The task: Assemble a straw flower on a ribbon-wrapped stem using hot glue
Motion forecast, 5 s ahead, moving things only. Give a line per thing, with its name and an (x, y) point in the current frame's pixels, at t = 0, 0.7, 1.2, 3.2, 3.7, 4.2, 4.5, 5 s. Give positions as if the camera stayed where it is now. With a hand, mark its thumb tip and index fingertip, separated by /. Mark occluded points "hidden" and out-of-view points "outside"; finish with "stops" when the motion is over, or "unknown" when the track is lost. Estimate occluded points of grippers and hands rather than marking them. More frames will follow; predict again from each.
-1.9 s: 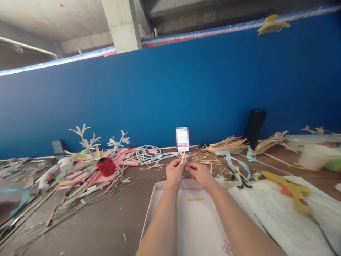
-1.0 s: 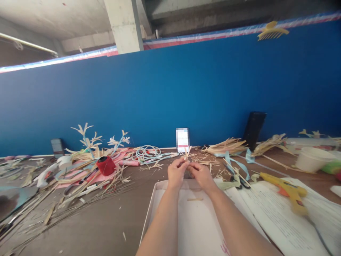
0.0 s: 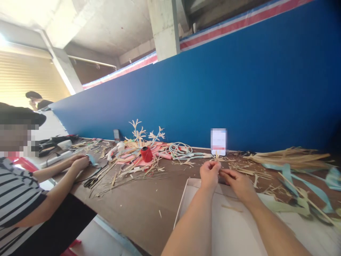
straw flower: (216, 159) (215, 159) (210, 157) hidden hidden hidden hidden (209, 155)
left hand: (220, 163)/(219, 165) (218, 161)/(217, 164) (212, 158)/(212, 162) unknown
right hand: (221, 172)/(219, 170) (221, 173)/(218, 170) (220, 172)/(218, 173) (183, 171)/(180, 173) (182, 171)/(181, 174) (172, 155)/(172, 156) (169, 153)/(169, 153) (216, 98)/(217, 97)

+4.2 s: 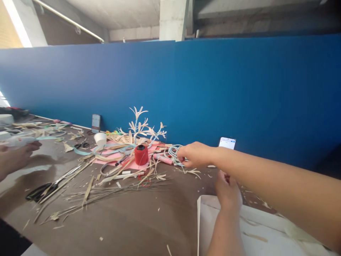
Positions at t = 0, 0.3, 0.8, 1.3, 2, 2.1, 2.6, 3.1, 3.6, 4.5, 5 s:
straw flower: hidden hidden (227, 167) (241, 170) (242, 173) (241, 172) (242, 173) (242, 174) (242, 173) (240, 171) (244, 173)
thin wire stem: hidden hidden (308, 125) (267, 214) (266, 218) (265, 217) (263, 220) (261, 222) (261, 223) (257, 223) (260, 227)
left hand: (233, 173)/(230, 171) (236, 176)/(233, 175) (233, 170)/(231, 174) (246, 178)/(240, 179) (245, 179)/(241, 177) (245, 179)/(242, 176) (246, 179)/(243, 177) (244, 179)/(241, 176) (245, 179)/(242, 177) (244, 177)/(240, 176) (250, 180)/(245, 181)
right hand: (186, 163)/(184, 164) (184, 161)/(182, 161) (320, 100)/(321, 98) (260, 186)/(256, 184) (255, 189)/(246, 189) (254, 189)/(245, 189) (252, 188)/(244, 189) (251, 189)/(244, 189) (251, 190)/(246, 193) (249, 193)/(240, 188) (253, 192)/(245, 193)

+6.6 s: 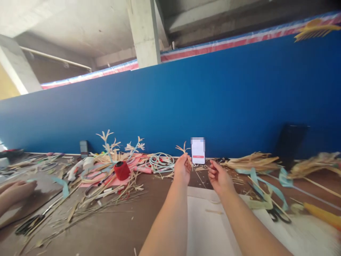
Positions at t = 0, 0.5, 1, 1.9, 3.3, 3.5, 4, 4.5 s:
straw flower: (183, 149) (188, 156) (186, 160) (194, 163) (191, 162) (190, 162) stops
thin wire stem: (198, 176) (204, 186) (201, 192) (203, 192) (204, 201) (204, 198) (201, 194) (201, 191)
left hand: (187, 155)/(187, 155) (190, 162)/(191, 160) (188, 168)/(188, 166) (197, 169)/(198, 169) (194, 168)/(194, 168) (192, 168)/(192, 167) (189, 168)/(189, 166) (189, 168)/(189, 167)
right hand: (213, 161)/(212, 161) (211, 171)/(210, 171) (214, 164)/(213, 164) (199, 166)/(197, 168) (197, 165)/(195, 167) (205, 158)/(202, 160) unknown

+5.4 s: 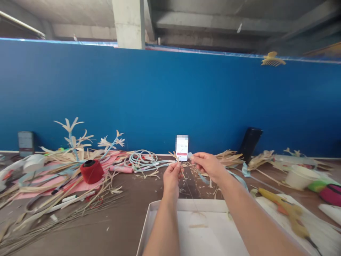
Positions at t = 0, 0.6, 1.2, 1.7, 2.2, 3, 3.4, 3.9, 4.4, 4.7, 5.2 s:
straw flower: (176, 157) (181, 161) (183, 159) (180, 158) (180, 160) (180, 159) (179, 159) stops
short light blue ribbon: (198, 171) (200, 181) (202, 183) (227, 166) (248, 168) (258, 176) (263, 181) stops
long light blue ribbon: (240, 179) (240, 179) (240, 179) (240, 179) (240, 179) (235, 174) (226, 150) (220, 165) (222, 179) (213, 178) (220, 164)
right hand: (191, 156)/(192, 159) (189, 164)/(188, 166) (190, 164)/(189, 167) (218, 150)/(218, 153) (248, 163)/(247, 163) (234, 170)/(237, 172) (226, 142)/(227, 144) (222, 160)/(221, 162) (225, 170)/(223, 170) (216, 181)/(211, 177) (210, 156)/(212, 155)

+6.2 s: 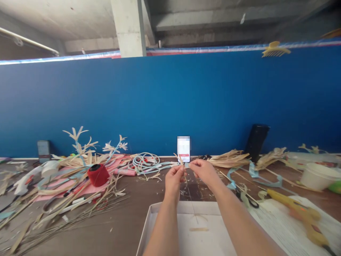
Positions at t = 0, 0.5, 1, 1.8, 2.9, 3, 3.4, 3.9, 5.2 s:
long light blue ribbon: (189, 165) (189, 164) (190, 164) (200, 179) (195, 174) (195, 174) (195, 173) (198, 179) (199, 179)

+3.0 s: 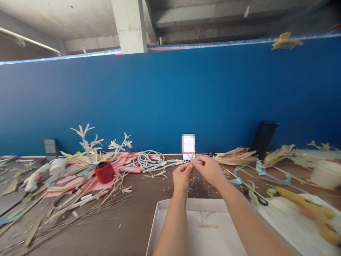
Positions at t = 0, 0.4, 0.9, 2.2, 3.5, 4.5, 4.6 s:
thin wire stem: (198, 198) (197, 198) (194, 196) (194, 195) (192, 193) (195, 198) (196, 197)
long light blue ribbon: (202, 171) (201, 171) (206, 176) (206, 177) (207, 174) (212, 178) (213, 179)
yellow hot glue gun: (313, 210) (313, 210) (313, 210) (313, 210) (313, 210) (309, 204) (316, 203)
right hand: (195, 161)/(194, 165) (195, 162)/(193, 163) (195, 160)/(194, 163) (194, 160)/(194, 162) (213, 146)/(212, 143) (309, 216)/(333, 233) (319, 215)/(338, 233)

